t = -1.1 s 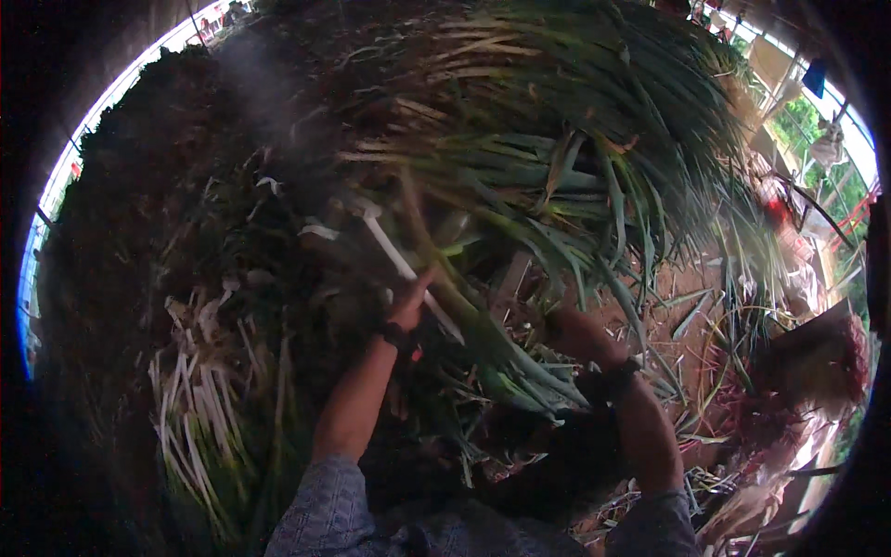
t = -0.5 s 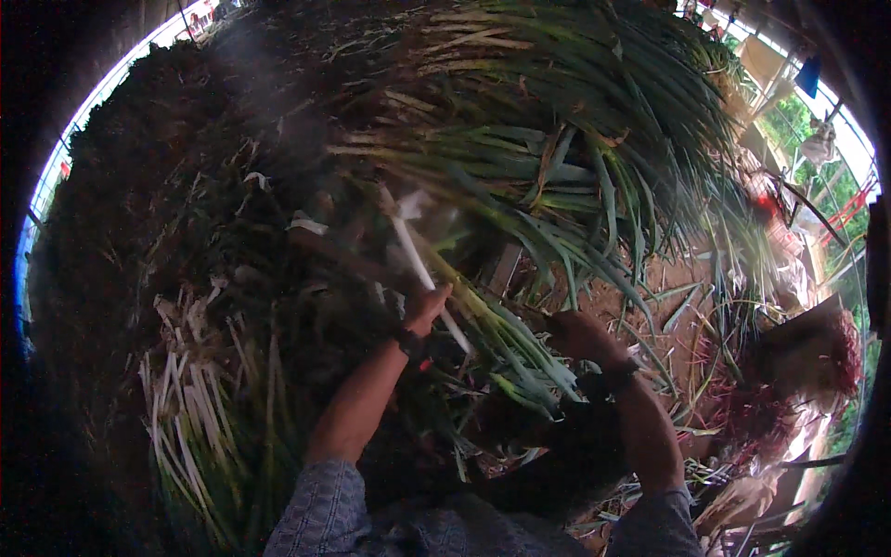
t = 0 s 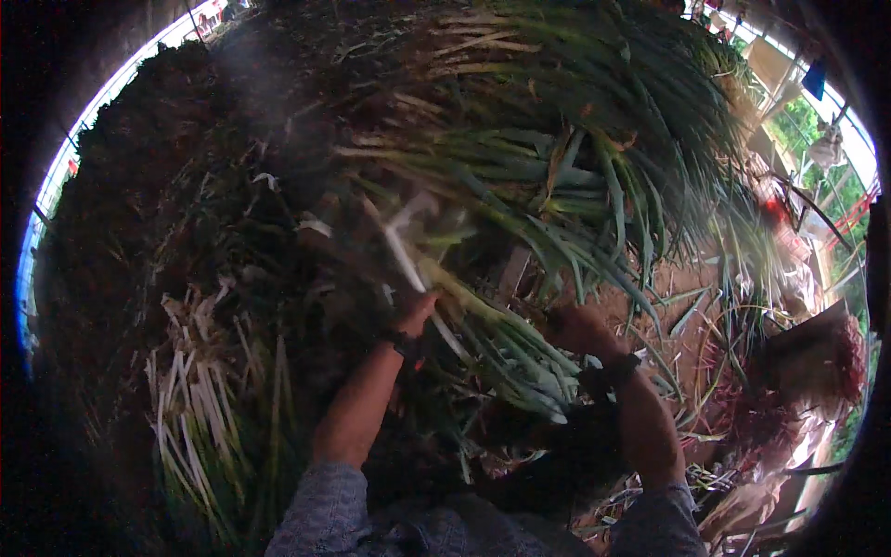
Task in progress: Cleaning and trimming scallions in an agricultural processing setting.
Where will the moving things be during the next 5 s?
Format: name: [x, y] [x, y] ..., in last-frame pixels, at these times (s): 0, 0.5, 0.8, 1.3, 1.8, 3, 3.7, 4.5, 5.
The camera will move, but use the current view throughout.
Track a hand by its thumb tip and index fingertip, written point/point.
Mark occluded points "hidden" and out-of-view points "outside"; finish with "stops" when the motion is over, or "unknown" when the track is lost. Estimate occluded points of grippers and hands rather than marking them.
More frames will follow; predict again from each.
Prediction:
slender peeled white scallion: [426, 302] [435, 288] [413, 277] [423, 266] [472, 272] [425, 281] [437, 269] [437, 265] [424, 261]
thick leafy scallion: [462, 295] [470, 279] [458, 268] [467, 256] [463, 239] [453, 221] [484, 268] [479, 263] [475, 240]
trimming knife: hidden [525, 302] [516, 295] [523, 295] [520, 273] [522, 278] [553, 313] [525, 285] [520, 271]
left hand: [439, 290]/[440, 291] [455, 285]/[447, 289] [418, 269]/[417, 269] [438, 242]/[430, 247] [493, 283]/[491, 278] [436, 252]/[439, 260] [431, 217]/[442, 220] [441, 208]/[444, 205] [417, 205]/[423, 211]
right hand: [546, 338]/[552, 323] [544, 329]/[547, 317] [534, 314]/[542, 309] [543, 325]/[547, 314] [531, 298]/[537, 284] [567, 325]/[574, 318] [574, 333]/[585, 333] [555, 319]/[563, 316] [534, 301]/[539, 290]

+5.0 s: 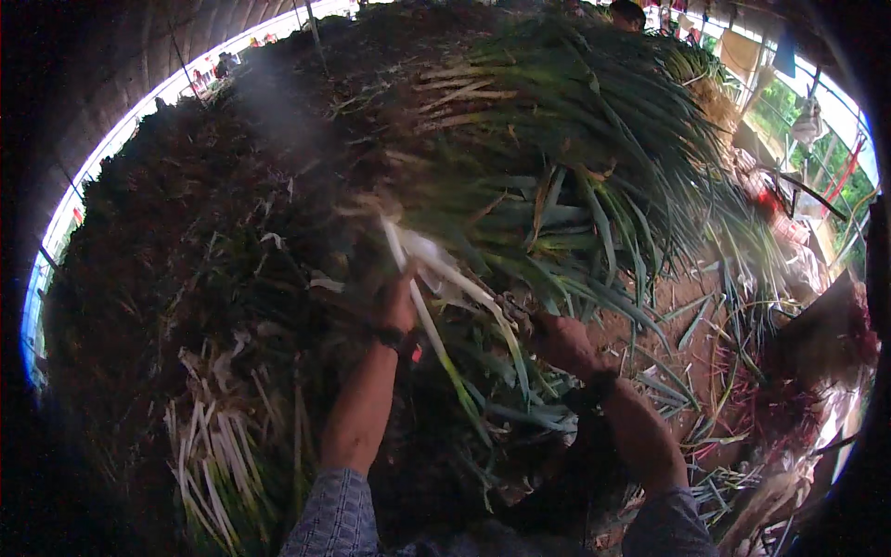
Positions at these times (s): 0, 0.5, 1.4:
trimming knife: [512, 309] [494, 297] [490, 304]
left hand: [409, 259]/[416, 263] [417, 260]/[426, 261] [432, 274]/[434, 270]
right hand: [529, 335]/[533, 324] [510, 318]/[521, 315] [502, 335]/[512, 328]

